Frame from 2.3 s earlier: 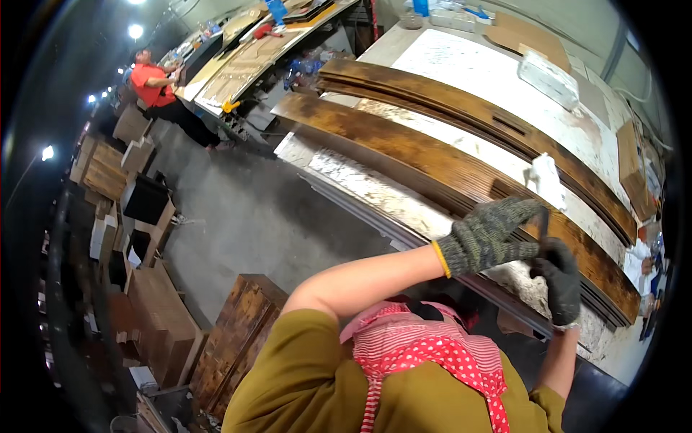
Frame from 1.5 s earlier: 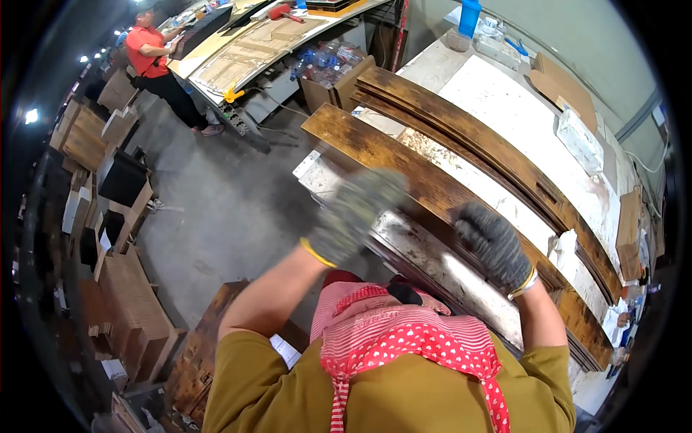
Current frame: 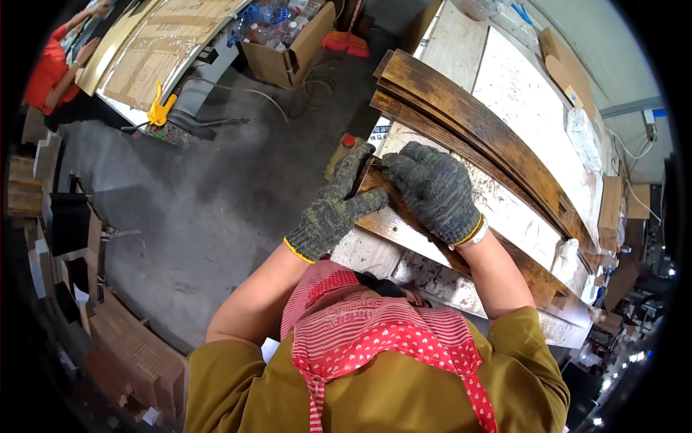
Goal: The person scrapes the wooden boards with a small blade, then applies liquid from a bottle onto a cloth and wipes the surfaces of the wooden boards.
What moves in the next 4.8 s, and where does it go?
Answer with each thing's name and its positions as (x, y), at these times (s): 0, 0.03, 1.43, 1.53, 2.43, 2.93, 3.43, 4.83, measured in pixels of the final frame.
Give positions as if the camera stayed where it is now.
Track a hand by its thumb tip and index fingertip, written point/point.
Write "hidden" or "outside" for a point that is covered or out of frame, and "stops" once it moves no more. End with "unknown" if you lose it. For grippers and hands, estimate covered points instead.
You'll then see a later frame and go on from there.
small metal blade: hidden hidden hidden (425, 116) (379, 160) stops
right hand: (391, 191)/(388, 161) (390, 191)/(387, 160) (424, 139)/(416, 128) (428, 136)/(421, 125) (402, 182)/(396, 160) (399, 184)/(391, 158) stops

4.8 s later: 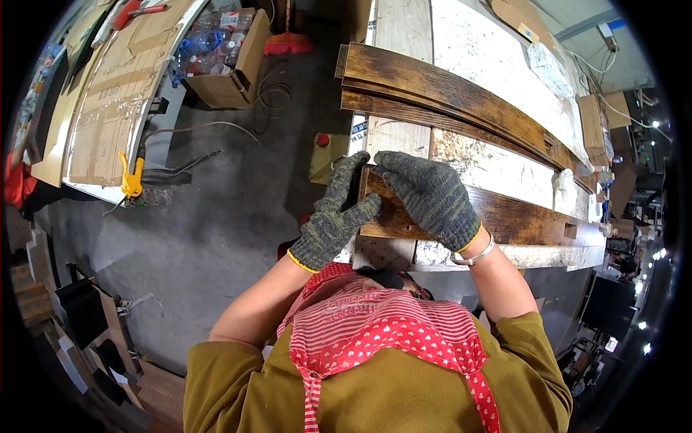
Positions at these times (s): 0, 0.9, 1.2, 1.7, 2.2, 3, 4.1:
small metal blade: (370, 165) (370, 165) (370, 164) hidden hidden (412, 143) hidden
right hand: (393, 181)/(382, 161) (390, 184)/(380, 163) (391, 183)/(381, 160) (392, 186)/(379, 156) (383, 191)/(373, 169) (422, 154)/(406, 143) (392, 186)/(385, 163)

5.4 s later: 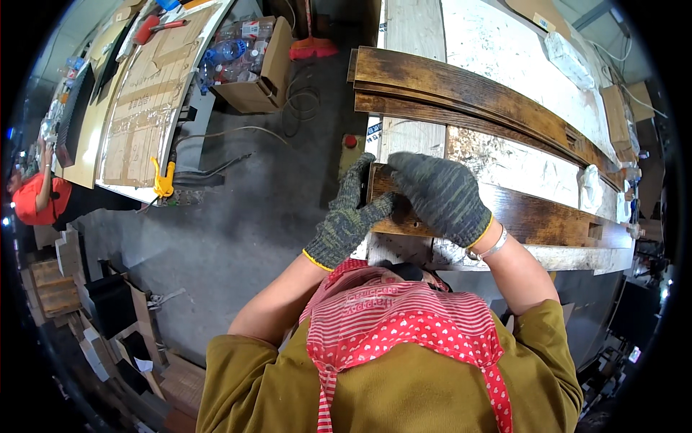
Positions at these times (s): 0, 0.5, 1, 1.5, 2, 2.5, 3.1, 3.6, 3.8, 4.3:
small metal blade: hidden hidden (377, 165) (408, 156) (378, 164) stops
right hand: (405, 186)/(392, 160) (402, 178)/(392, 159) (397, 184)/(389, 171) (421, 164)/(410, 151) (399, 188)/(387, 164) (402, 187)/(391, 164) (401, 185)/(392, 162) (400, 182)/(391, 163) (399, 177)/(391, 159) (400, 190)/(395, 167)

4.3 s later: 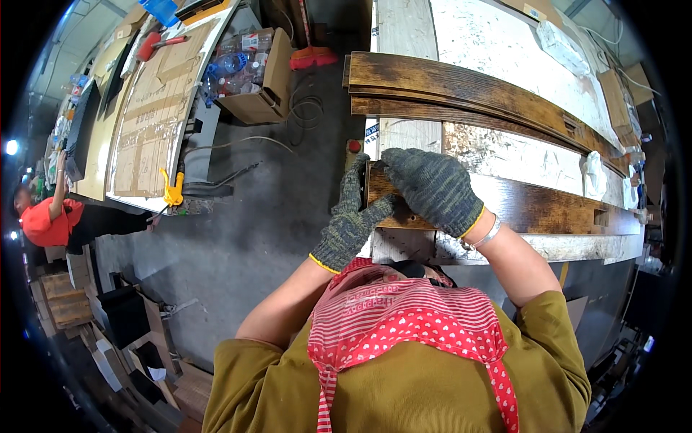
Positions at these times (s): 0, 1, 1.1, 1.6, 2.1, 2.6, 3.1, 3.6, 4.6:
small metal blade: (378, 163) (375, 165) (376, 164) (431, 136) (393, 165) (479, 140) (557, 208) (569, 313) (618, 243)
left hand: (392, 202)/(362, 159) (388, 203)/(362, 161) (388, 202)/(363, 160) (308, 161)/(320, 143) (397, 218)/(369, 163) (327, 221)/(331, 208) (371, 202)/(378, 179) (552, 223)/(564, 183) (568, 228)/(585, 191)
right hand: (398, 186)/(391, 164) (396, 185)/(385, 160) (395, 186)/(386, 165) (435, 144)/(425, 140) (404, 178)/(403, 161) (487, 158)/(486, 140) (547, 222)/(540, 206) (560, 318)/(556, 308) (609, 239)/(611, 236)

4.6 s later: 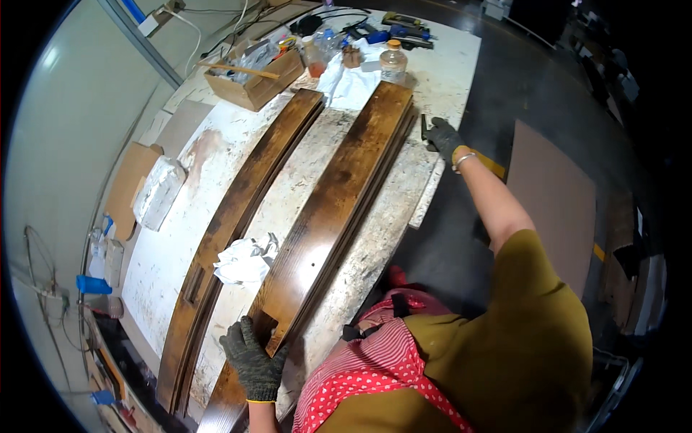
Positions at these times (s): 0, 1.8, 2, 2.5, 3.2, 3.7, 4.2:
white wiping cloth: (245, 261) (384, 116) (330, 222) (327, 241) (371, 126) (418, 90) (371, 152)
left hand: (287, 349)/(243, 322) (285, 344)/(240, 314) (282, 345)/(238, 317) (278, 349)/(236, 322) (283, 344)/(240, 314) (301, 326)/(251, 293) (211, 396)/(206, 385)
right hand: (418, 137)/(417, 127) (357, 133)/(357, 135) (334, 193)/(335, 190) (313, 221)/(314, 220) (363, 111)/(364, 105) (414, 92)/(400, 85) (361, 138)/(356, 129)

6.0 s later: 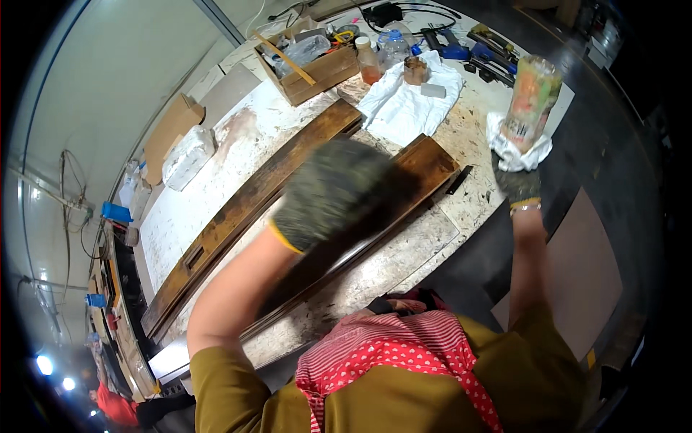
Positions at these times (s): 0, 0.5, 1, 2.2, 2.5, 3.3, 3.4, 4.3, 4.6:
white wiping cloth: (517, 146) (506, 159) (489, 161) (472, 206) (338, 214) (262, 282) (307, 243) (231, 311) (253, 280)
plastic bottle with orange cap: (530, 103) (448, 100) (453, 111) (177, 208) (175, 216) stops
left hand: (381, 188)/(392, 161) (478, 123)/(503, 105) (432, 98)/(456, 90) (184, 208)/(170, 204) (220, 321)/(217, 308) (218, 316)/(211, 299) (202, 334)/(185, 310) (203, 365)/(181, 333) (183, 375)/(161, 348)
right hand: (506, 146)/(509, 127) (532, 139)/(511, 133) (506, 139)/(480, 129) (484, 216)/(491, 187) (329, 241)/(321, 207) (271, 300)/(258, 273) (311, 262)/(304, 236) (242, 326)/(231, 311) (258, 294)/(255, 281)

